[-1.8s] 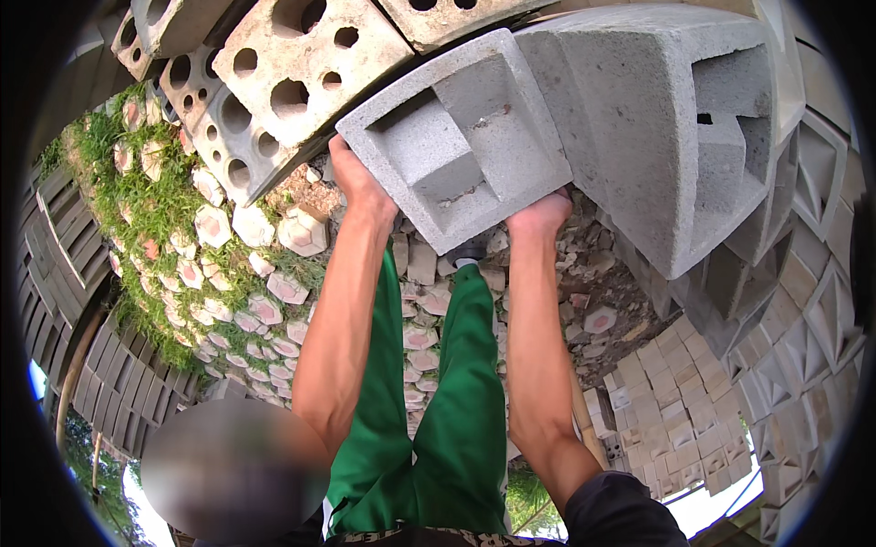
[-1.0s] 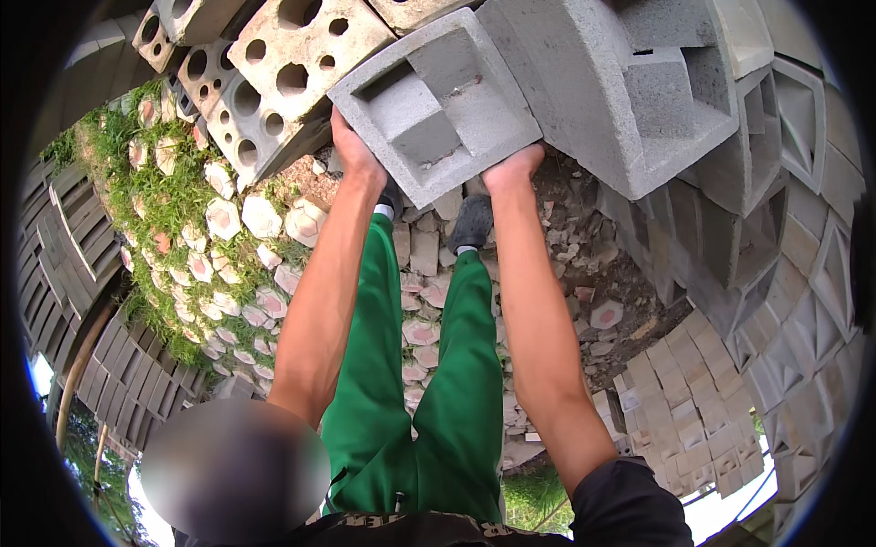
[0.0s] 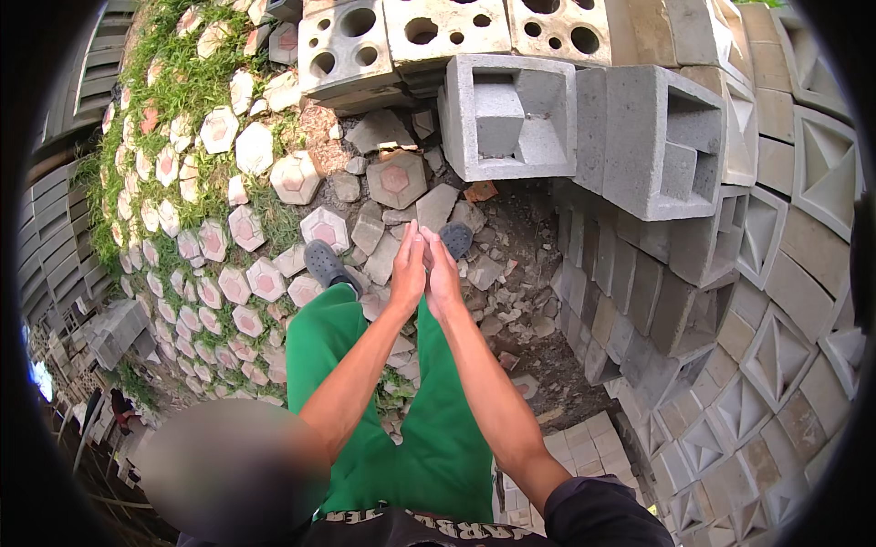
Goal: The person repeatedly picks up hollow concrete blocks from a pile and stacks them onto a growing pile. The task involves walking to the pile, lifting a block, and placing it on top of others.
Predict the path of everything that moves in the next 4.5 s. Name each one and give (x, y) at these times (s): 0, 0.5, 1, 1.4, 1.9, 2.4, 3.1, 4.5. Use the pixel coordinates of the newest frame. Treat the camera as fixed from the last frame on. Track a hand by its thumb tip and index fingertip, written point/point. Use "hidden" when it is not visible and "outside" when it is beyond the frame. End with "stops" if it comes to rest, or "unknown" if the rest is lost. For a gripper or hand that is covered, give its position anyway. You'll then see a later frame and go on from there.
left hand: (414, 236)/(410, 222) (308, 334)/(312, 334) (240, 413)/(245, 416) (213, 450)/(220, 452) (179, 449)/(185, 452) (176, 456)/(180, 455) (181, 475)/(182, 472) (205, 495)/(209, 497)
right hand: (439, 237)/(424, 230) (311, 322)/(316, 313) (221, 403)/(222, 397) (188, 434)/(184, 429) (159, 435)/(155, 427) (161, 445)/(155, 439) (162, 465)/(162, 461) (196, 486)/(193, 483)

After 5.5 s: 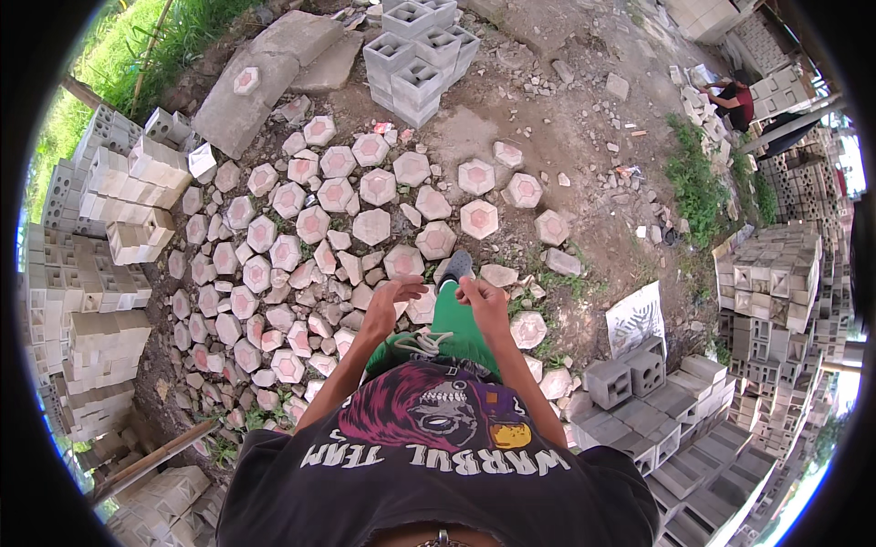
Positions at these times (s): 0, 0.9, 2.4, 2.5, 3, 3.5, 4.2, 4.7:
left hand: (396, 279)/(420, 281) (468, 128)/(471, 143) (408, 90)/(399, 96) (407, 92)/(398, 103) (403, 90)/(388, 93) (404, 89)/(390, 91) (407, 98)/(394, 99) (385, 103)/(394, 105)
right hand: (464, 279)/(462, 296) (517, 136)/(513, 150) (455, 75)/(459, 79) (449, 81)/(455, 85) (431, 83)/(438, 88) (436, 91)/(441, 91) (443, 100)/(444, 98) (439, 92)/(441, 95)

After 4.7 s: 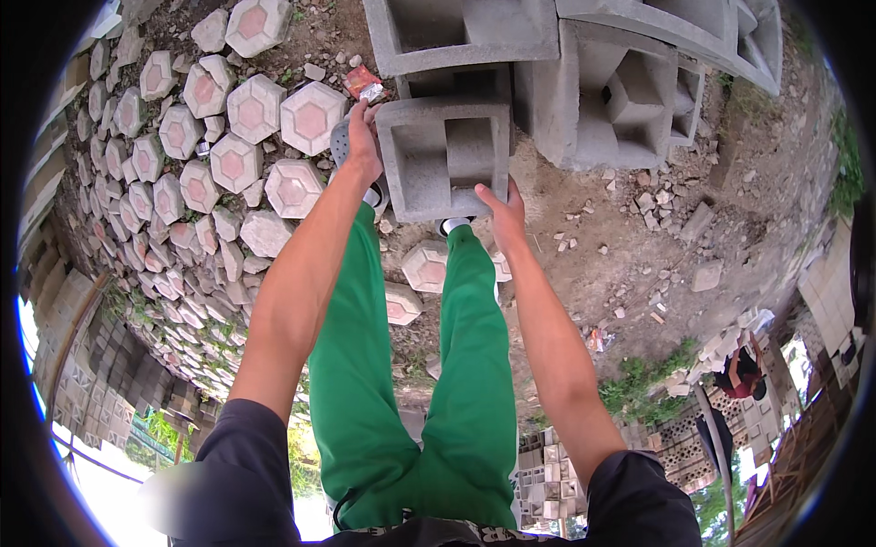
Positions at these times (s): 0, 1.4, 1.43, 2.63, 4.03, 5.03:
gray square hollow concrete block: (443, 159) (374, 396) (354, 411) (98, 430) (112, 420) (125, 430)
left hand: (364, 100)/(391, 102) (277, 369)/(297, 376) (263, 381)/(282, 388) (163, 456)/(155, 454) (157, 437)/(149, 432) (161, 451)/(152, 445)
right hand: (488, 185)/(495, 170) (504, 296)/(449, 298) (478, 303)/(421, 305) unknown

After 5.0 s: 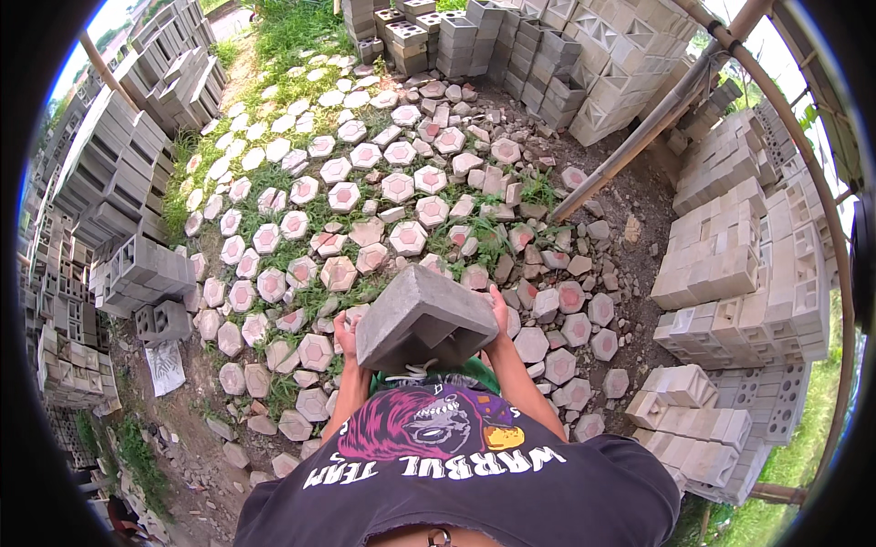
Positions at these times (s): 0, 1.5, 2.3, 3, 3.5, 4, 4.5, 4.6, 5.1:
gray square hollow concrete block: (426, 321) (374, 178) (392, 115) (413, 98) (389, 65) (371, 58) (389, 37) (396, 33) (416, 27)
left hand: (336, 311)/(357, 320) (310, 179)/(323, 184) (331, 122)/(343, 122) (360, 91)/(371, 93) (344, 62)/(352, 63) (327, 61)/(335, 64) (349, 37)/(356, 40) (358, 30)/(365, 33) (385, 22)/(390, 24)
right hand: (494, 286)/(465, 290) (433, 154)/(405, 158) (440, 92)/(420, 96) (465, 92)/(445, 90) (434, 58)/(414, 58) (410, 44)/(395, 44) (427, 28)/(412, 28) (434, 27)/(419, 27) (454, 26)/(439, 25)

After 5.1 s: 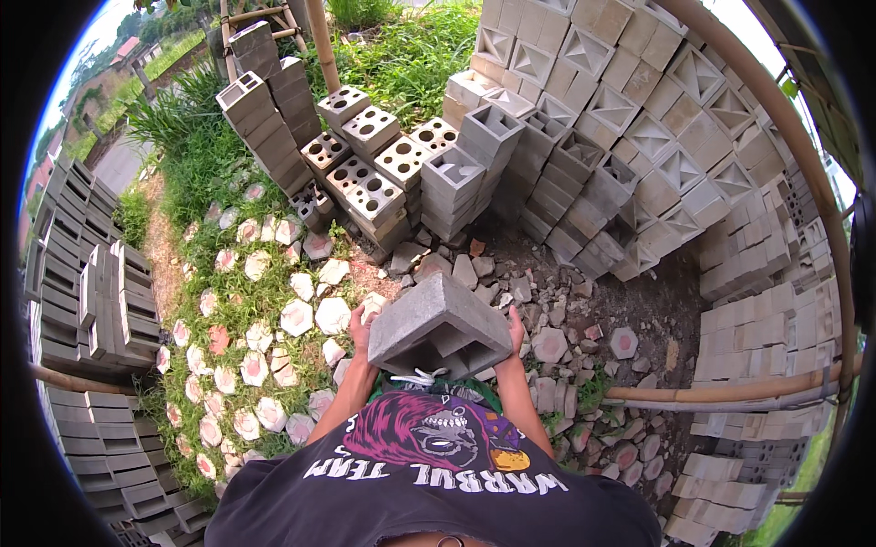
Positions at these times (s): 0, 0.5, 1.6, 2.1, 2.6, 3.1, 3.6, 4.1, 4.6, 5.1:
gray square hollow concrete block: (438, 328) (445, 266) (412, 182) (454, 200) (458, 188) (455, 182) (453, 185) (452, 185) (455, 172) (456, 172)
left hand: (360, 307)/(376, 319) (373, 239)/(386, 252) (348, 230)/(362, 216) (409, 216)/(414, 215) (419, 184)/(425, 181) (417, 173)/(423, 174) (408, 171)/(424, 182) (402, 169)/(412, 184) (434, 149)/(427, 153) (442, 155)/(440, 152)
right hand: (513, 306)/(480, 305) (516, 252)/(484, 249) (443, 135)/(425, 147) (489, 181)/(480, 187) (494, 186)/(483, 188) (490, 183)/(480, 182) (496, 185)/(480, 187) (491, 185)/(475, 189) (497, 183)/(479, 186) (499, 184)/(480, 187)

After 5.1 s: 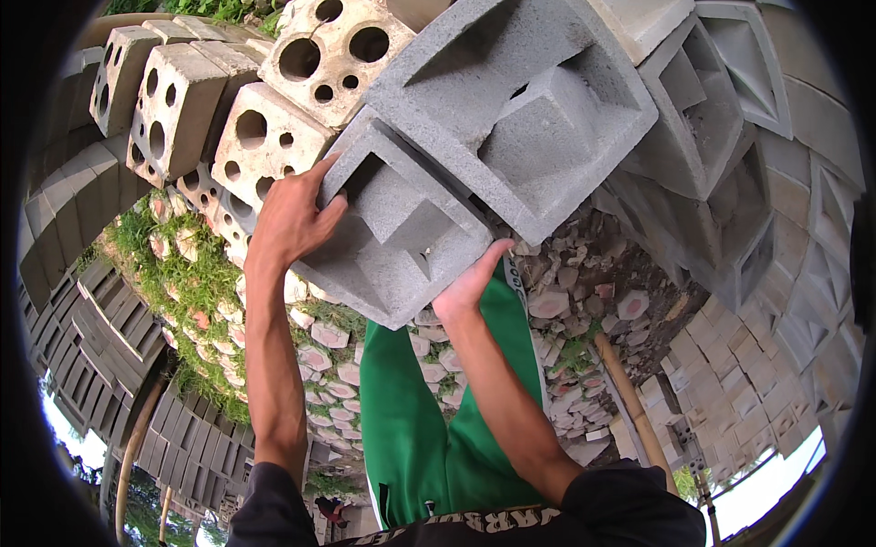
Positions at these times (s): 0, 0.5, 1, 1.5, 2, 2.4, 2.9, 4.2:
gray square hollow concrete block: (390, 226) (415, 218) (402, 206) (383, 202) (347, 230) (338, 214) (278, 225) (251, 473)
left hand: (337, 200)/(334, 158) (335, 203)/(326, 170) (352, 166)/(342, 137) (347, 112)/(355, 137) (289, 127)/(300, 137) (306, 237)/(328, 214) (309, 235)/(329, 208) (336, 452)/(335, 450)
right hand: (512, 242)/(464, 208) (518, 239)/(471, 204) (508, 213)/(472, 188) (490, 209)/(454, 185) (491, 199)/(460, 181) (484, 199)/(457, 183) (486, 194)/(454, 180) (306, 455)/(316, 440)

